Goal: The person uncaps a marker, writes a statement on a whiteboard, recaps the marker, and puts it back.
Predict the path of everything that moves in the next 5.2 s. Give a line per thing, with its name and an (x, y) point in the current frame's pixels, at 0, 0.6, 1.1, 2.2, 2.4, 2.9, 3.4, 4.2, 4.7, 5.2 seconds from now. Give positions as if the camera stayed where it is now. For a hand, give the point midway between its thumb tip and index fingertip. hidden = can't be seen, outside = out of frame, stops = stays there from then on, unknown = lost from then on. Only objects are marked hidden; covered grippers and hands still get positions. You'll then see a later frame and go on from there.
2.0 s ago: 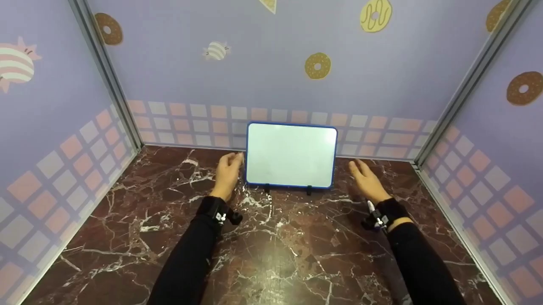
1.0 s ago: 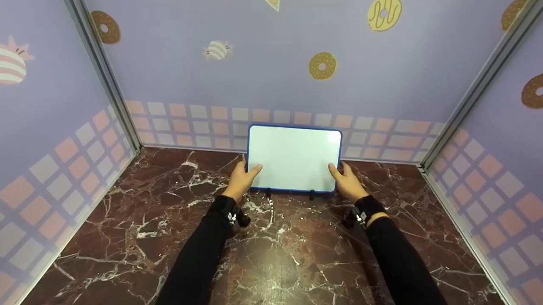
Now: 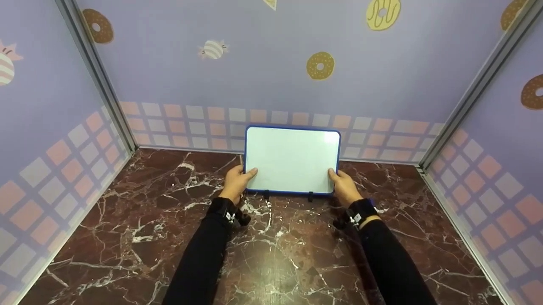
blue-framed whiteboard with stand: (292, 160) (292, 161) (294, 166) (300, 181) (300, 182) (301, 187) stops
left hand: (252, 165) (254, 168) (255, 174) (258, 187) (258, 190) (258, 194) (258, 196) (258, 197) (255, 194) (245, 189)
right hand: (326, 166) (325, 168) (327, 174) (335, 188) (335, 191) (337, 195) (337, 197) (338, 198) (352, 194) (374, 214)

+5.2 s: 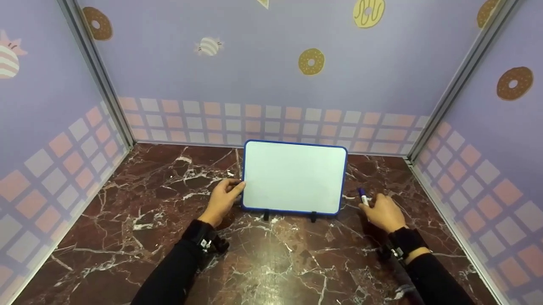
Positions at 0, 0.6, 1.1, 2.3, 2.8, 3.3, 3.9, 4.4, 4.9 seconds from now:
white marker pen: (367, 204) (368, 201) (348, 184) (302, 213) (300, 215) (299, 217) (300, 220) (301, 221) (331, 199)
blue marker cap: (361, 191) (363, 188) (337, 167) (282, 200) (278, 205) (277, 207) (280, 210) (282, 213) (259, 194)
left hand: (241, 179) (235, 175) (235, 160) (288, 200) (280, 203) (277, 205) stops
right hand: (363, 201) (365, 202) (344, 186) (297, 212) (293, 214) (293, 218) (294, 222) (296, 224) (327, 207)

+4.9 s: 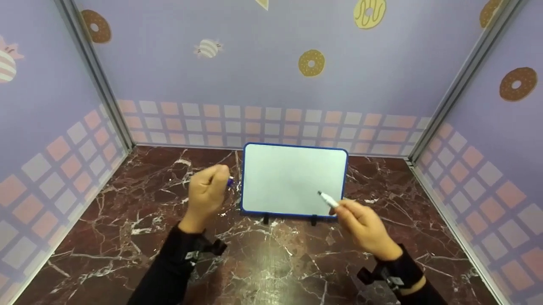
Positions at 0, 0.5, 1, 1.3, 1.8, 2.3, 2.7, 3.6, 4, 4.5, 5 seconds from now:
blue marker cap: (259, 199) (235, 180) (235, 176) (223, 168) (213, 179) (203, 187) (200, 193) stops
right hand: (328, 211) (333, 207) (332, 208) (331, 208) (331, 208) (330, 209) (329, 210) (326, 208) (323, 205) (321, 201) (320, 201)

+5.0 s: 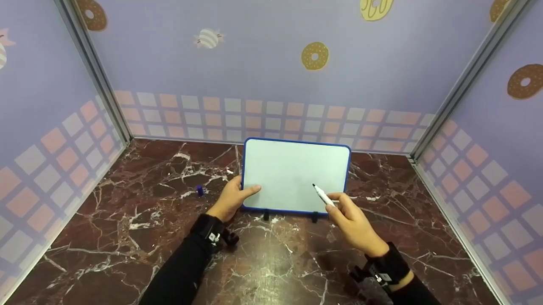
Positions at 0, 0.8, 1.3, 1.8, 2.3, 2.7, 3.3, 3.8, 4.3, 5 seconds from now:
white marker pen: (325, 197) (325, 197) (320, 196) (303, 188) (281, 184) (273, 184) (267, 180) (265, 178) (265, 179) (266, 183)
right hand: (322, 198) (322, 198) (318, 196) (300, 189) (278, 184) (270, 182) (265, 179) (264, 178) (264, 178) (264, 183)

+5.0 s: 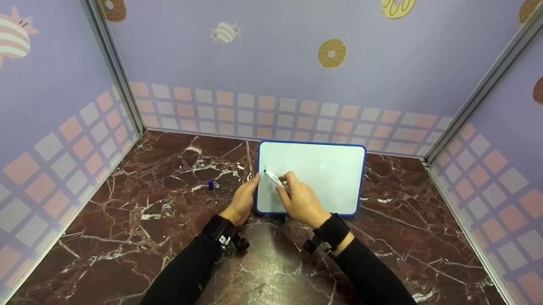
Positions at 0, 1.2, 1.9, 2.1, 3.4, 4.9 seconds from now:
white marker pen: (277, 180) (277, 189) (278, 194) (278, 195) (278, 183) (280, 184)
right hand: (275, 180) (275, 189) (275, 193) (275, 194) (276, 185) (278, 184)

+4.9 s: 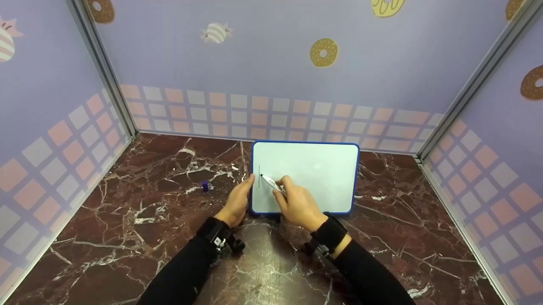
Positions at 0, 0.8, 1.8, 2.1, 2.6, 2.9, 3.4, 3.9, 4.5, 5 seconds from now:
white marker pen: (274, 184) (279, 184) (281, 184) (281, 184) (283, 179) (283, 175) (282, 175) (282, 175) (281, 178) (282, 183)
right hand: (272, 184) (277, 184) (279, 185) (279, 185) (281, 181) (281, 176) (281, 176) (280, 176) (280, 179) (280, 184)

